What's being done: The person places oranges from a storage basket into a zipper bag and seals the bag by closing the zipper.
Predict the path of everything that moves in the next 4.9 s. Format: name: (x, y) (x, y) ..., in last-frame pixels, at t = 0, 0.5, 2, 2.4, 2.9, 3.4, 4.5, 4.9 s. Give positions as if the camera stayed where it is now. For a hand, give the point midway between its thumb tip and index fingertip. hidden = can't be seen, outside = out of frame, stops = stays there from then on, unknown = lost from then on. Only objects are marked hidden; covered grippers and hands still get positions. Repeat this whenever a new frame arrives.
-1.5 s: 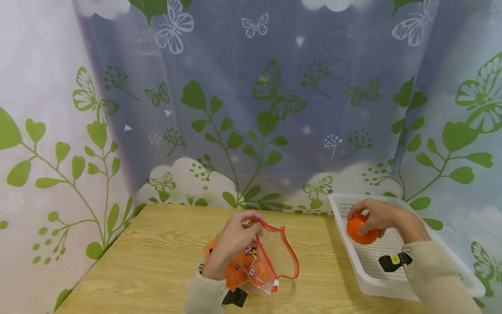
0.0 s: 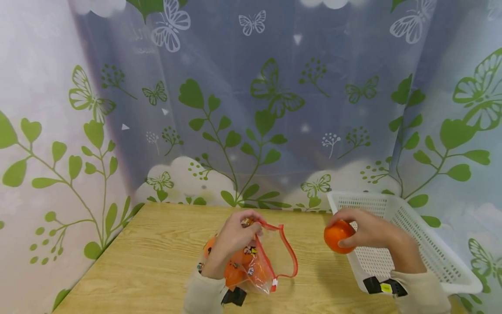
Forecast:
orange: (340, 236) (336, 240) (320, 248) (311, 244) (298, 247) (293, 251) (282, 252) (278, 253)
right hand: (329, 233) (325, 237) (309, 246) (302, 244) (290, 245) (286, 248) (275, 248) (272, 248)

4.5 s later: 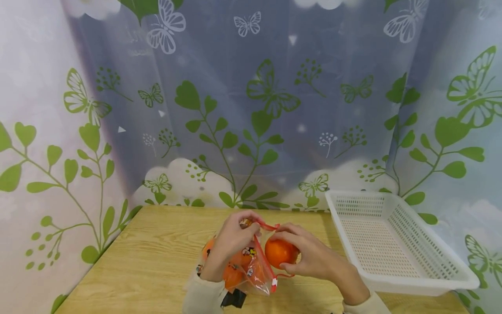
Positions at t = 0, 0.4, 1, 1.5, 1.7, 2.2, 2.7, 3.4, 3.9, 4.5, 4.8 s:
clear zipper bag with red seal, containing oranges: (252, 261) (252, 260) (252, 259) (254, 259) (257, 261) (257, 264) (259, 255) (268, 247) (269, 244) (270, 239) (266, 240)
orange: (281, 252) (277, 253) (275, 261) (279, 267) (282, 273) (281, 281) (275, 269) (284, 257) (286, 260) (282, 239) (280, 231)
left hand: (263, 220) (262, 219) (258, 216) (257, 213) (257, 213) (258, 216) (253, 207) (266, 267) (265, 281) (254, 245) (242, 223)
right hand: (274, 249) (270, 248) (270, 243) (280, 231) (279, 230) (278, 236) (284, 215) (289, 200) (291, 200) (296, 198) (300, 196)

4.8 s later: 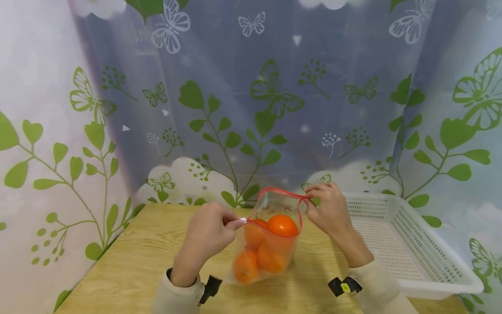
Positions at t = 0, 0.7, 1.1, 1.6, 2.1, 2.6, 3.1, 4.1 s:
orange: (282, 231) (289, 241) (292, 244) (291, 244) (290, 244) (287, 245) hidden hidden
left hand: (244, 223) (224, 211) (226, 207) (224, 206) (218, 206) stops
right hand: (302, 196) (313, 199) (314, 202) (313, 202) (314, 204) (277, 194) (221, 206) (223, 208)

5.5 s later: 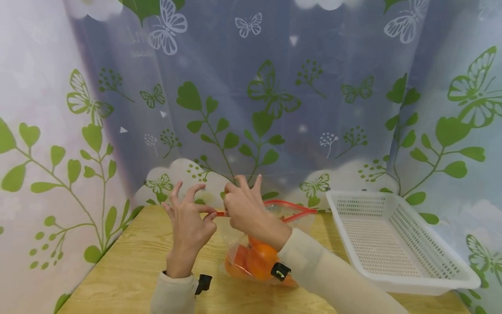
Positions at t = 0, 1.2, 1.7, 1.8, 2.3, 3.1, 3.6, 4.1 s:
right hand: (231, 213) (239, 211) (243, 210) (244, 210) (256, 210) (273, 207) (281, 204) (291, 204)

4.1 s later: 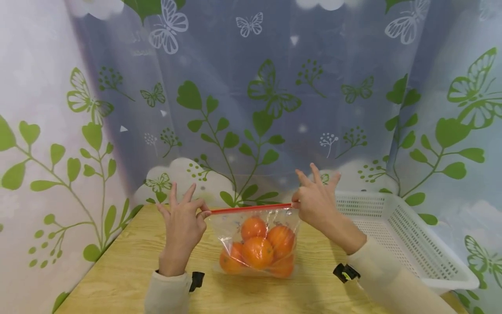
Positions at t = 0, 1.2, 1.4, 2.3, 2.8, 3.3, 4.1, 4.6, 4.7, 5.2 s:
clear zipper bag with red seal, containing oranges: (257, 241) (258, 242) (258, 241) (255, 243) (257, 243) (258, 242) (266, 251) (268, 255) (268, 255) (267, 261)
orange: (281, 240) (281, 239) (282, 239) (277, 242) (278, 243) (279, 242) (289, 249) (290, 250) (291, 249) (287, 251)
left hand: (212, 212) (211, 212) (213, 211) (211, 208) (217, 207) (219, 205) (235, 202) (249, 217) (250, 218) (251, 226)
right hand: (291, 204) (303, 204) (304, 204) (300, 215) (280, 239) (279, 232) (287, 227) (289, 227) (288, 227) (287, 234)

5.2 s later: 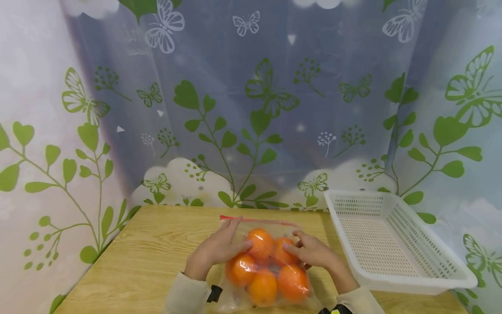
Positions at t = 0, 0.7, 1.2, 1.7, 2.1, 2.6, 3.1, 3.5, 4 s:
left hand: (249, 226) (254, 250) (257, 248) (254, 250) (240, 254) (241, 252) (241, 251) (241, 249) (242, 245)
right hand: (285, 234) (275, 230) (276, 232) (271, 242) (270, 245) (275, 253) (279, 246) (278, 245) (277, 241)

